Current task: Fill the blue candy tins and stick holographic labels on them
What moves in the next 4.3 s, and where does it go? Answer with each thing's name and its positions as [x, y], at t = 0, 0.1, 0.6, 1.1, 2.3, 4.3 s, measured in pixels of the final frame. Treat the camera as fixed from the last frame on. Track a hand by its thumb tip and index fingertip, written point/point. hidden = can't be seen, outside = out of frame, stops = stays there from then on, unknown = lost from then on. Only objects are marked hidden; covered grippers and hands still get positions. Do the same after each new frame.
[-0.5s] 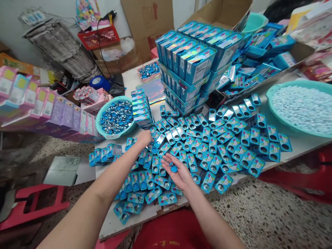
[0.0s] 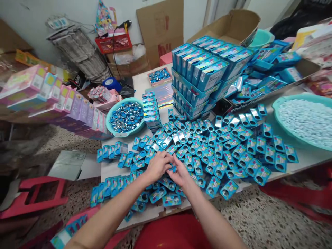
handful of blue and silver caps: [174, 169] [172, 169] [180, 170] [181, 171] hidden [136, 180]
left hand: [170, 163]/[172, 163] [167, 162]/[170, 163] [157, 136]/[154, 138] [157, 136]/[155, 136] unknown
right hand: [172, 153]/[167, 151] [170, 153]/[165, 152] [176, 156]/[174, 156] [179, 156]/[174, 157] [176, 152]/[178, 150] [133, 169]/[136, 170]

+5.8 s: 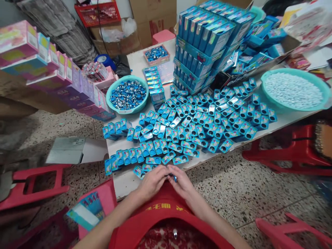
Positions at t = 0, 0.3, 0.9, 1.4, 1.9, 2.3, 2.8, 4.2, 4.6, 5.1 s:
handful of blue and silver caps: [173, 178] [168, 183] [172, 181] [167, 181] [158, 187] [159, 183] [164, 176] [183, 170] [184, 167] [177, 164]
left hand: [164, 175]/[170, 171] [159, 181]/[166, 178] [152, 167]/[152, 161] [162, 175]/[160, 172] [141, 177]/[141, 174] [141, 175]/[140, 170] [163, 181]/[168, 178] [164, 148]/[162, 144] [164, 148]/[163, 143] [181, 167]/[178, 164]
right hand: [169, 168]/[171, 166] [163, 175]/[165, 173] [165, 172]/[167, 170] [163, 172]/[165, 173] [157, 178]/[158, 180] [159, 174]/[160, 177] [166, 170]/[165, 169] [182, 162]/[178, 161] [186, 157]/[180, 158] [185, 157]/[175, 157]

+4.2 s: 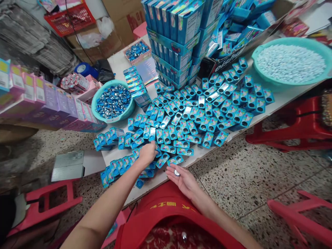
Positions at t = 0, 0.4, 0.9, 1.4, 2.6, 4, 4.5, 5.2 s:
handful of blue and silver caps: [177, 173] [177, 170] [170, 168] hidden hidden hidden hidden hidden
handful of blue and silver caps: hidden hidden hidden hidden hidden [178, 172] [190, 169] [185, 176]
left hand: [156, 152]/[155, 147] [157, 152]/[156, 147] [175, 171]/[171, 168] [164, 154]/[162, 150] [129, 179]/[131, 180] [171, 164]/[174, 163] [170, 148]/[169, 143] [180, 168]/[183, 170]
right hand: [174, 166]/[171, 164] [178, 160]/[172, 161] [175, 161]/[166, 162] [180, 159]/[178, 157] [116, 109]/[118, 107] [174, 162]/[173, 162] [189, 163]/[187, 159] [183, 173]/[180, 159]

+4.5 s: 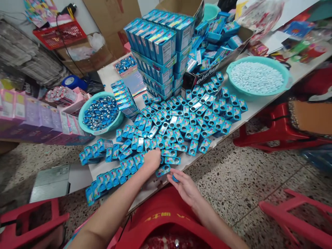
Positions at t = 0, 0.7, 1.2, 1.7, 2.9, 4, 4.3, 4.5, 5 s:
handful of blue and silver caps: [175, 179] [171, 187] [181, 182] [173, 176] [185, 176] hidden hidden hidden hidden
left hand: [158, 157]/[158, 152] [167, 179]/[171, 180] [166, 165]/[167, 165] [165, 165]/[164, 159] [176, 156]/[175, 150] [171, 152]/[170, 147] [172, 150]/[170, 146] [166, 146]/[164, 144] unknown
right hand: [174, 173]/[173, 169] [168, 183]/[167, 169] [177, 174]/[176, 172] [170, 168]/[172, 171] [185, 172]/[185, 168] [177, 156]/[183, 158] [176, 156]/[181, 157] [173, 157]/[179, 157] [183, 160]/[189, 161]

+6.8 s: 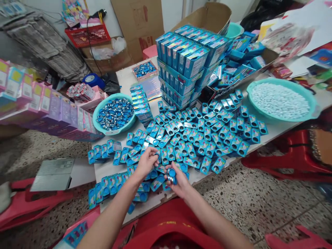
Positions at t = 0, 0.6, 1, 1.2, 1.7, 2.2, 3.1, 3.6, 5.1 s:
handful of blue and silver caps: [172, 176] [183, 169] [190, 165] [185, 175] [188, 174] [187, 183] [186, 194] [185, 182] [197, 161]
left hand: [158, 156]/[159, 153] [169, 155]/[169, 151] [185, 158]/[187, 153] [181, 167]/[184, 167] [163, 159]/[161, 153] [165, 160]/[165, 157] [182, 194]/[184, 188] [157, 161]/[157, 160] [175, 147]/[176, 146]

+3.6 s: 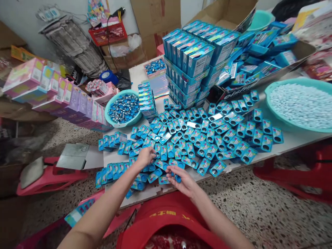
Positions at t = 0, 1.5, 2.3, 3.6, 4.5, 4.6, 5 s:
handful of blue and silver caps: [177, 178] [193, 161] [203, 164] [209, 166] [196, 162] [195, 160] [205, 167]
left hand: [156, 156]/[156, 155] [175, 145]/[176, 144] [186, 134]/[185, 131] [183, 146]/[183, 146] [193, 160]/[196, 161] [192, 157]/[195, 158] [191, 151]/[191, 147]
right hand: [170, 168]/[168, 168] [191, 153]/[189, 153] [203, 157]/[199, 156] [209, 159]/[206, 158] [198, 156]/[196, 153] [198, 157]/[196, 154] [208, 161]/[205, 162]

